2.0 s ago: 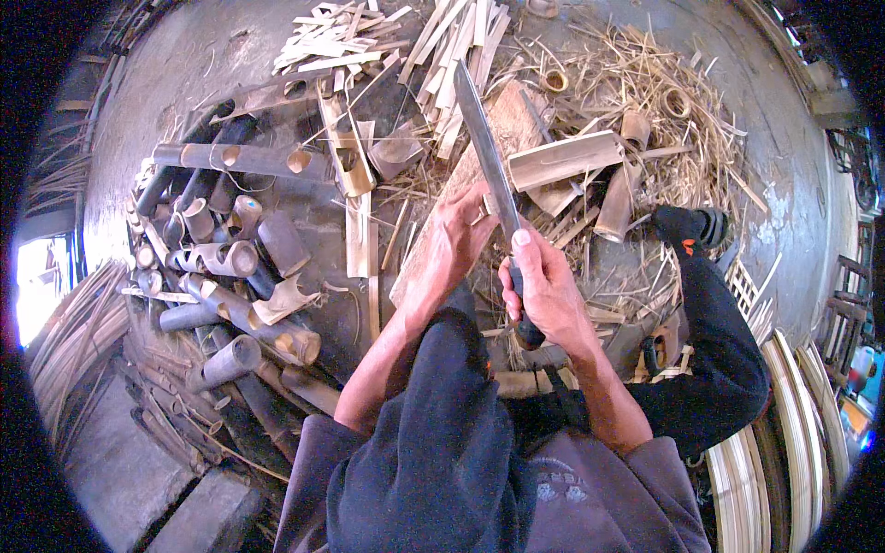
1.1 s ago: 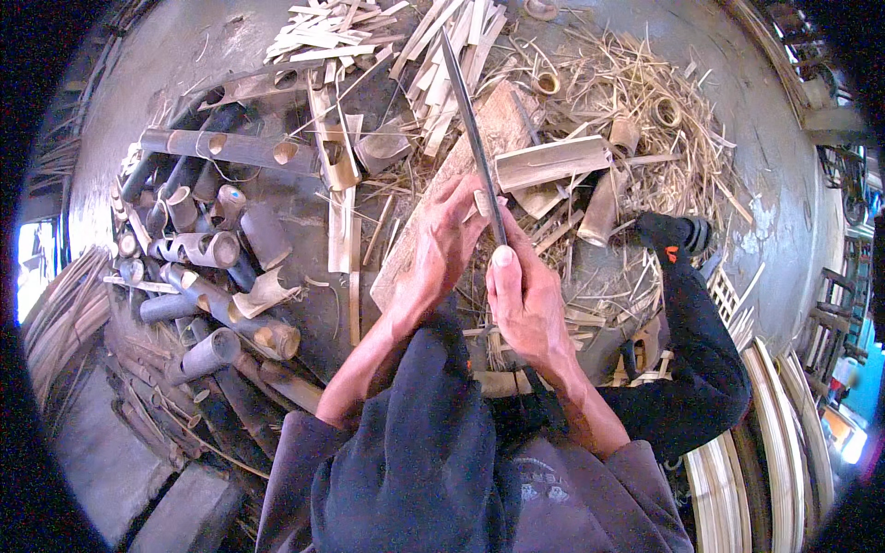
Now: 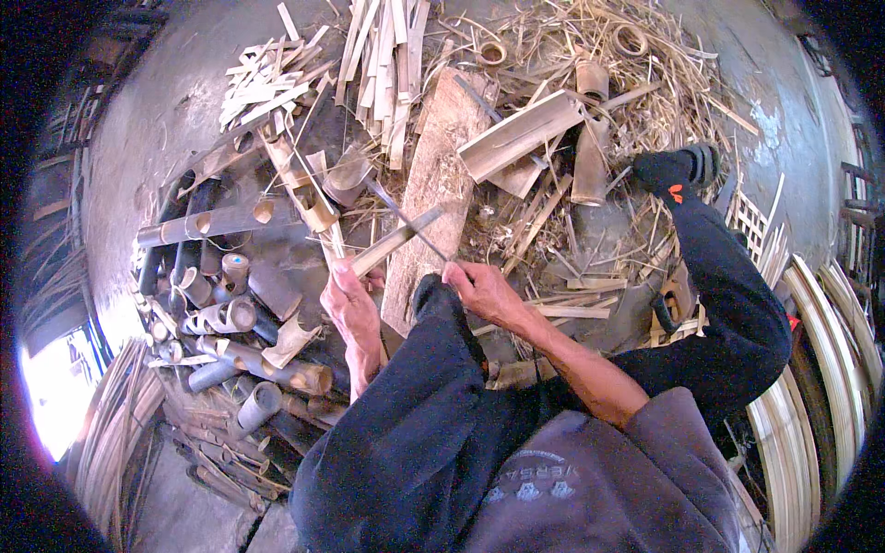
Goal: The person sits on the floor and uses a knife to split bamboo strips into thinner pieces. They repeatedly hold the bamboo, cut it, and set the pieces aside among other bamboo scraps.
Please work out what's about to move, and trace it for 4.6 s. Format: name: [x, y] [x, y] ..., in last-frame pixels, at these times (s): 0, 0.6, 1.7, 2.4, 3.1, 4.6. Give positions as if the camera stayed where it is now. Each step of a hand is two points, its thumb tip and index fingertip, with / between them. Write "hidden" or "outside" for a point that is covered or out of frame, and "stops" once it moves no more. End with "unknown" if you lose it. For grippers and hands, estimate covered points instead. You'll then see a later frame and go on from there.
long knife with dark handle: [418, 232] [438, 238] [464, 232] [441, 200] [439, 198] [413, 212]
flat bamboo strip: [393, 242] [403, 238] [395, 225] [440, 210] [441, 207] [428, 217]
left hand: [338, 262]/[364, 268] [327, 275]/[359, 278] [361, 223]/[347, 196] [452, 216]/[445, 199] [454, 218]/[447, 190] [440, 221]/[429, 193]
right hand: [446, 272]/[446, 284] [470, 274]/[472, 283] [486, 261]/[487, 249] [471, 231]/[471, 271] [469, 234]/[469, 266] [444, 248]/[433, 206]

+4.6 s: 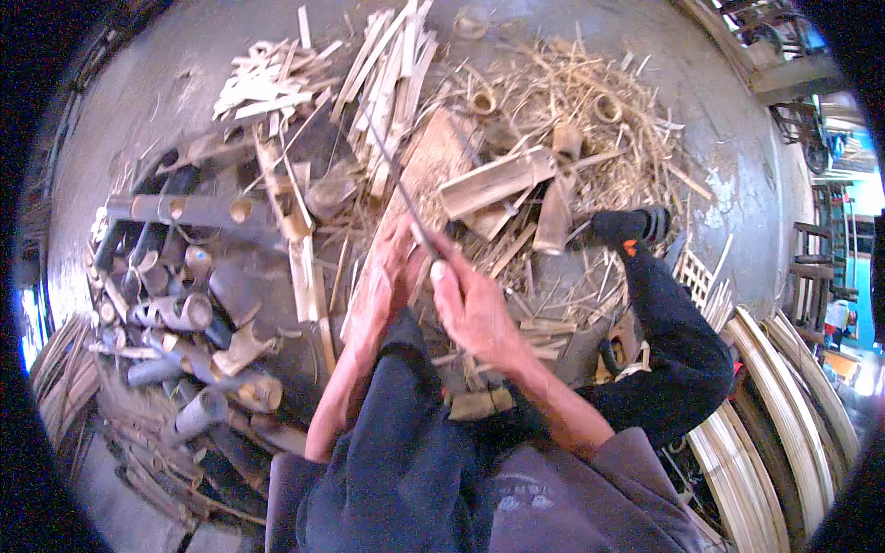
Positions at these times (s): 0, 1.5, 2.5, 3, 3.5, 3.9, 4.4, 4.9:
long knife with dark handle: [419, 225] [434, 219] [446, 217] [434, 236] [432, 253] [439, 282] [410, 268] [426, 266]
flat bamboo strip: [418, 238] [443, 226] [471, 218] [463, 218] [434, 245] [350, 170] [385, 243] [376, 249]
flat bamboo strip: hidden hidden hidden hidden hidden [357, 249] [336, 263] [336, 263]
left hand: [428, 244]/[422, 217] [464, 213]/[458, 184] [487, 206]/[483, 197] [480, 198]/[472, 179] [468, 194]/[454, 193] [305, 163]/[304, 168] [347, 238]/[349, 245] [346, 251]/[358, 248]
right hand: [443, 262]/[436, 224] [446, 265]/[447, 242] [469, 261]/[463, 254] [446, 280]/[444, 273] [455, 279]/[457, 269] [466, 313]/[465, 304] [434, 315]/[440, 305] [432, 311]/[437, 297]

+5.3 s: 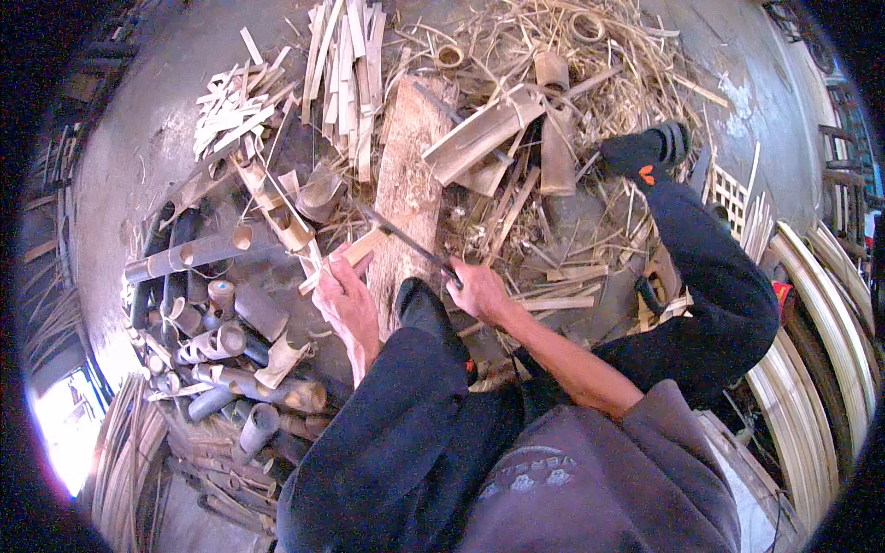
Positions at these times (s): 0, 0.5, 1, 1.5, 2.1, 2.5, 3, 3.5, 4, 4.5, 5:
long knife with dark handle: [412, 245] [446, 226] [441, 224] [410, 240] [416, 186] [403, 237] [428, 219] [501, 143] [432, 168] [456, 157] [487, 117]
flat bamboo strip: [359, 250] [370, 187] [374, 154] [396, 193] [379, 193] [380, 201] [391, 201] [392, 221] [435, 222] [376, 242] [398, 238]
left hand: [333, 258]/[346, 249] [382, 198]/[378, 194] [379, 187]/[375, 189] [390, 255]/[400, 260] [374, 269]/[399, 276] [383, 275]/[403, 290] [393, 270]/[418, 284] [382, 282]/[409, 289] [428, 278]/[435, 278] [383, 261]/[392, 245] [401, 296]/[409, 276]
right hand: [453, 279]/[458, 271] [474, 264]/[476, 256] [470, 270]/[472, 256] [458, 238]/[448, 224] [473, 222]/[475, 204] [475, 222]/[471, 212] [410, 236]/[413, 205] [479, 167]/[479, 188] [427, 189]/[422, 200] [488, 195]/[494, 135] [510, 155]/[519, 153]

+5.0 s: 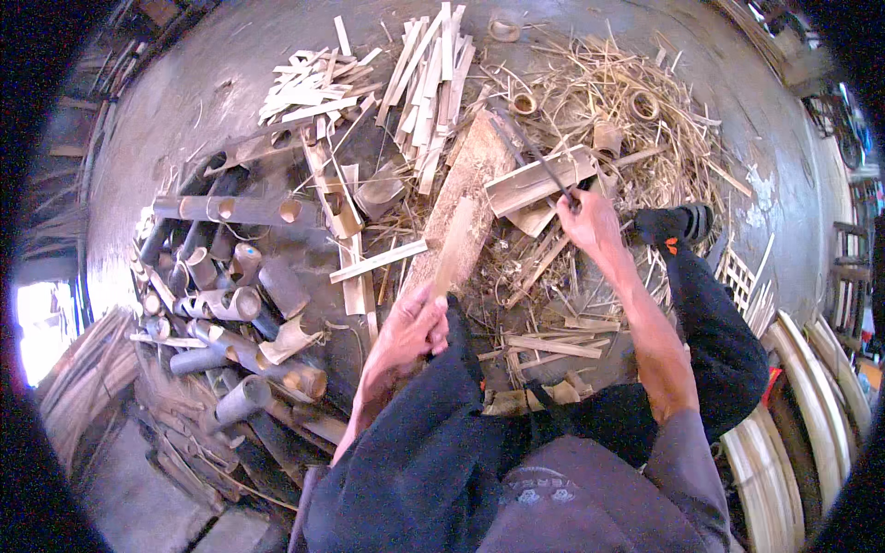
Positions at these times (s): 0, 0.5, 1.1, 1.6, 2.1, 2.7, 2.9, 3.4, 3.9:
long knife with dark handle: [545, 166] [558, 145] [530, 228] [497, 252] [483, 256] [476, 259] [483, 258] [435, 276] [473, 262]
flat bamboo strip: [454, 249] [422, 257] [309, 163] hidden hidden hidden hidden hidden hidden
flat bamboo strip: [379, 261] [379, 261] [379, 261] [373, 262] [391, 243] [408, 233] [417, 236] [414, 260] [439, 250]
left hand: [445, 300]/[454, 286] [426, 298]/[437, 284] [331, 183]/[332, 184] [359, 258]/[351, 260] [393, 249]/[326, 251] [351, 237]/[354, 221] [355, 243]/[342, 221] [376, 260]/[375, 263] [380, 258]/[385, 261]
right hand: [559, 202]/[565, 203] [579, 199]/[589, 202] [545, 268]/[553, 265] [518, 299]/[525, 289] [499, 294]/[509, 289] [494, 299]/[505, 297] [498, 295]/[508, 296] [459, 308]/[469, 316] [479, 294]/[481, 302]

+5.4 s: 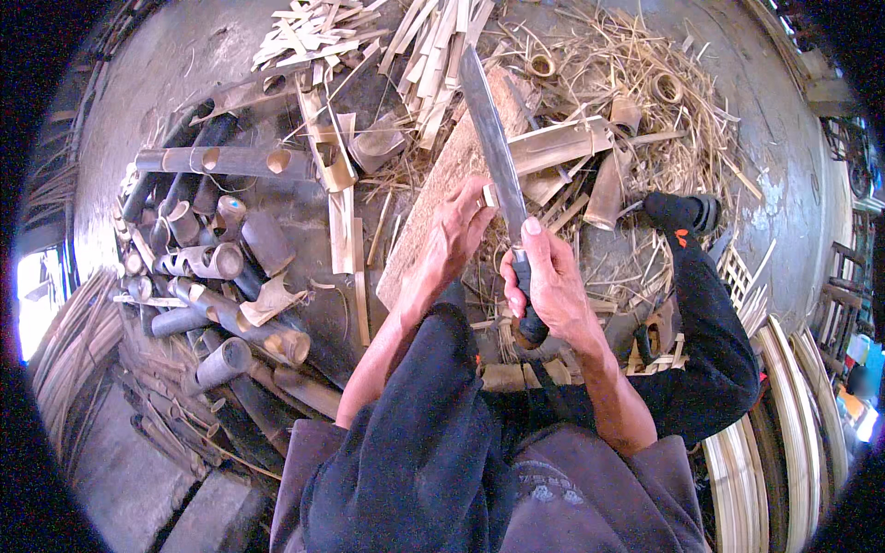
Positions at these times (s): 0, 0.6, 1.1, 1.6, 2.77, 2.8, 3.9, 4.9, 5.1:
long knife with dark handle: [503, 187] [505, 186] [501, 177] [492, 167] [475, 204] [476, 198] [451, 215] [475, 218] [412, 239]
flat bamboo strip: [489, 196] [490, 195] [493, 191] [486, 190] [472, 204] [476, 198] [456, 176] [411, 204] [436, 210]
left hand: [491, 210]/[493, 189] [496, 209]/[498, 188] [497, 205]/[496, 187] [488, 196]/[489, 173] [464, 219]/[448, 182] [480, 213]/[463, 174] [479, 167]/[464, 152] [376, 202]/[371, 197] [386, 211]/[383, 213]
right hand: [528, 222]/[514, 257] [531, 220]/[513, 256] [519, 226]/[504, 206] [508, 230]/[500, 196] [489, 240]/[486, 228] [485, 238]/[484, 223] [477, 246]/[482, 242] [489, 276]/[494, 238] [451, 283]/[453, 274]

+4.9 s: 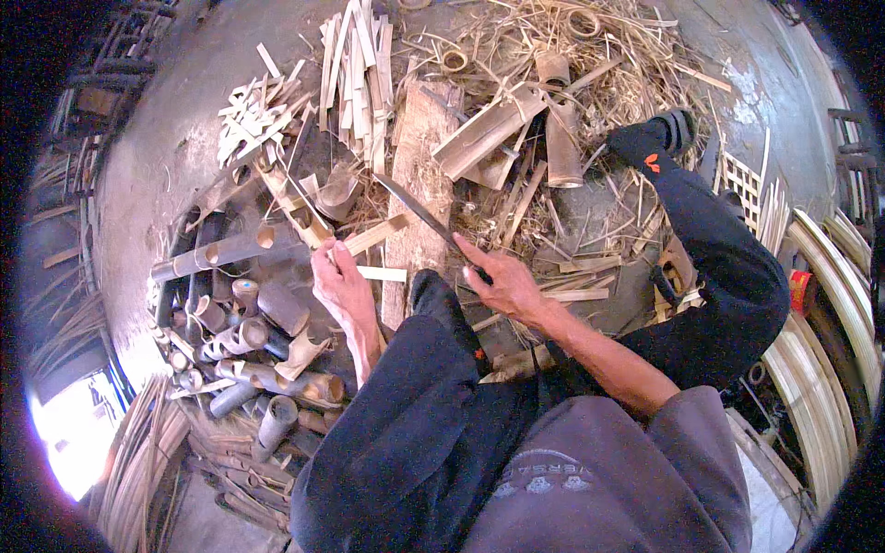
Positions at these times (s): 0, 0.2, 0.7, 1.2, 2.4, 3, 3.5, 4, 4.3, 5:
long knife with dark handle: [434, 227] [387, 265] [450, 244] [461, 228] [514, 119] [486, 177] [495, 184] [483, 209] [466, 229] [448, 224]
flat bamboo strip: [371, 236] [397, 233] [388, 241] [404, 220] [430, 247] [366, 237] [298, 213] hidden hidden hidden
thin pale bamboo strip: [371, 274] [371, 274] [371, 274] [371, 274] [371, 274] [371, 274] [371, 274] [344, 273] [347, 243] [372, 227]
left hand: [339, 246]/[337, 243] [351, 250]/[354, 252] [358, 241]/[366, 241] [390, 218]/[386, 209] [414, 293]/[420, 278] [369, 239]/[376, 239] [320, 228]/[315, 237] [343, 262]/[336, 260] [339, 248]/[337, 238] [360, 228]/[360, 211]
right hand: [466, 274]/[459, 238] [433, 292]/[437, 283] [462, 267]/[468, 276] [485, 259]/[485, 268] [518, 152]/[530, 150] [510, 211]/[517, 202] [526, 222]/[536, 224] [507, 247]/[518, 244] [486, 257]/[501, 254] [472, 249]/[479, 260]

